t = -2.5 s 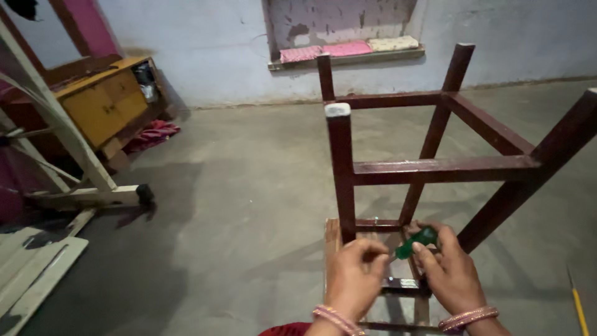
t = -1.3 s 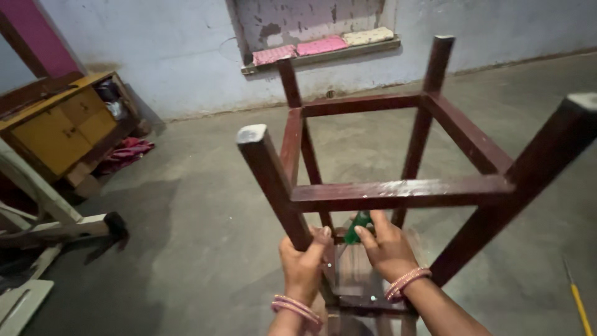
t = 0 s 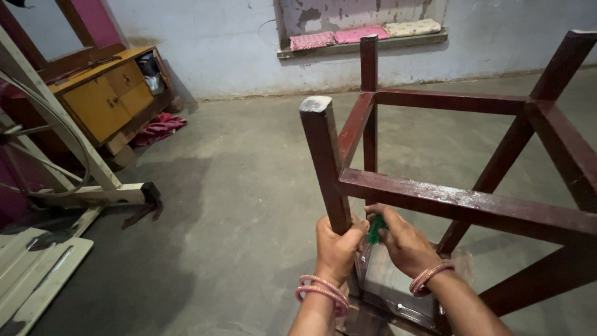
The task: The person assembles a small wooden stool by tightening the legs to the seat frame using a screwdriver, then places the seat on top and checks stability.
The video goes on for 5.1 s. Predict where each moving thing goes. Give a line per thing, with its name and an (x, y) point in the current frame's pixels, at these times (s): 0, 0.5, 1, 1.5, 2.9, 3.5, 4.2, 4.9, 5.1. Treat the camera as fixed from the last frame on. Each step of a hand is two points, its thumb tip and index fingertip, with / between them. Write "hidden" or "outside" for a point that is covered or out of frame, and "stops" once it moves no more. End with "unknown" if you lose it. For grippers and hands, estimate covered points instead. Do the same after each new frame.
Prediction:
right hand: (382, 231)/(370, 208) (381, 233)/(369, 211) (375, 228)/(370, 217) (364, 233)/(363, 230) (361, 234)/(358, 229) (384, 236)/(380, 230) (370, 235)/(370, 236) (364, 236)/(362, 233) (365, 238)/(363, 235)

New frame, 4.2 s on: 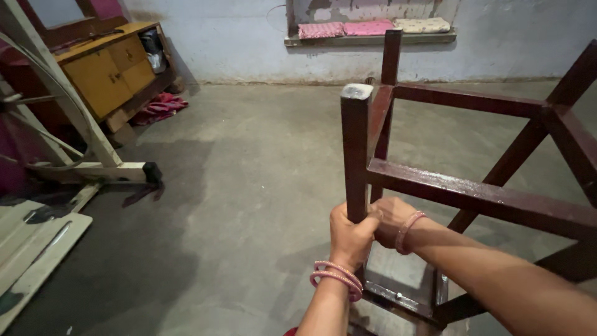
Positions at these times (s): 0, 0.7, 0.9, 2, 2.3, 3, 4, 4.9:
right hand: (377, 227)/(377, 227) (371, 227)/(369, 224) (372, 229)/(369, 226) (383, 243)/(378, 234) (371, 231)/(368, 230) (384, 234)/(383, 234) (374, 231)/(373, 231) (375, 233)/(374, 233)

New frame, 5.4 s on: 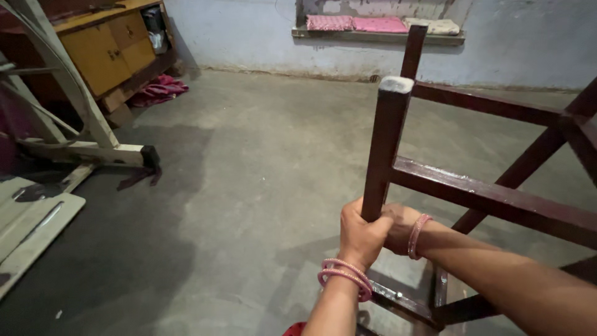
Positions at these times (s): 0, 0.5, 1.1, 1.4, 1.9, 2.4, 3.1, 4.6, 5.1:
dark red stool with wooden seat: (459, 185) (459, 184) (449, 185) (456, 182) (460, 186) (430, 180) (478, 190) (478, 199) (476, 199)
green-handled screwdriver: hidden hidden hidden hidden (451, 294) (573, 318) (533, 296) hidden hidden
left hand: (390, 213)/(388, 213) (389, 211)/(386, 214) (393, 213)/(388, 217) (388, 199)/(381, 205) (385, 193)/(377, 201) (370, 188)/(344, 184) (538, 263)/(512, 271) (484, 264)/(472, 268) (484, 264)/(481, 262)
right hand: (379, 235)/(374, 233) (378, 242)/(376, 238) (402, 242)/(400, 238) (409, 235)/(392, 233) (477, 312)/(460, 294) (592, 334)/(570, 301) (545, 308)/(535, 286) (483, 285)/(489, 279) (467, 274)/(456, 271)

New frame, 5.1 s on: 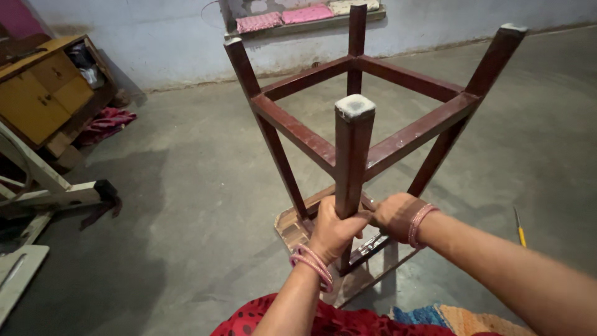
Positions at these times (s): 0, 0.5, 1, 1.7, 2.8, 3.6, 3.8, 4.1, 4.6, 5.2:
right hand: (385, 225)/(377, 224) (381, 221)/(379, 217) (386, 230)/(382, 230) (399, 232)/(391, 228) (389, 229)/(387, 228) (385, 228)/(382, 226) (379, 229)/(375, 228) (364, 226)/(345, 214) (372, 225)/(368, 216) (385, 228)/(380, 226)

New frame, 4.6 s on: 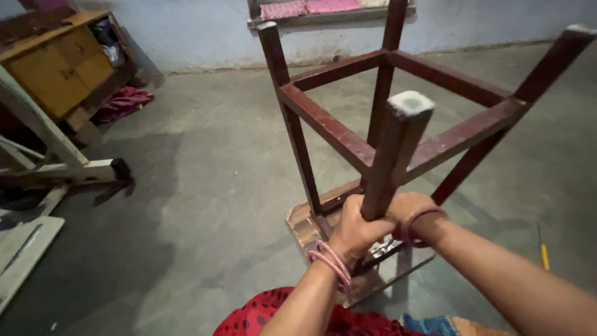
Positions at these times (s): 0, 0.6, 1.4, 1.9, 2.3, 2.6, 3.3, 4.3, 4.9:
green-handled screwdriver: hidden hidden hidden hidden hidden hidden (441, 261) (532, 281) (519, 274)
left hand: (391, 225)/(392, 226) (390, 223)/(388, 226) (389, 226)/(390, 227) (393, 220)/(388, 222) (394, 226)/(392, 225) (391, 218)/(385, 217) (395, 212)/(386, 217) (398, 209)/(387, 216) (389, 209)/(378, 214)
right hand: (393, 231)/(388, 221) (406, 235)/(400, 233) (404, 236)/(391, 227) (406, 239)/(394, 232) (369, 227)/(364, 220) (410, 237)/(406, 231) (442, 269)/(437, 258) (526, 289)/(533, 276) (507, 279)/(520, 264)

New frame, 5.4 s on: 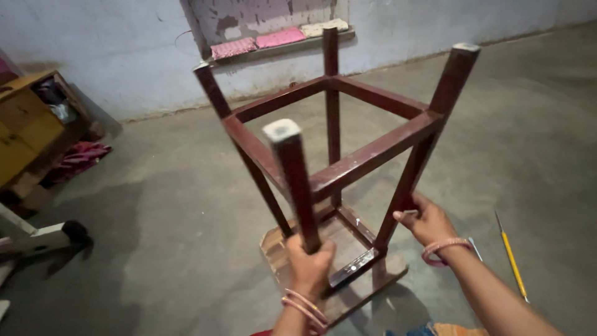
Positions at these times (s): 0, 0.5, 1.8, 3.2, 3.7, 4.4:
dark red stool with wooden seat: (334, 173) (346, 178) (337, 181) (346, 185) (345, 185) (338, 182)
left hand: (331, 239)/(323, 244) (322, 249)/(311, 235) (311, 259)/(300, 244) (313, 252)/(309, 250) (312, 250)/(308, 251) (282, 287)/(283, 259)
right hand: (396, 214)/(402, 195) (389, 275)/(416, 249) (386, 304)/(404, 274) (394, 309)/(392, 259) (378, 301)/(391, 260) (327, 306)/(331, 279)

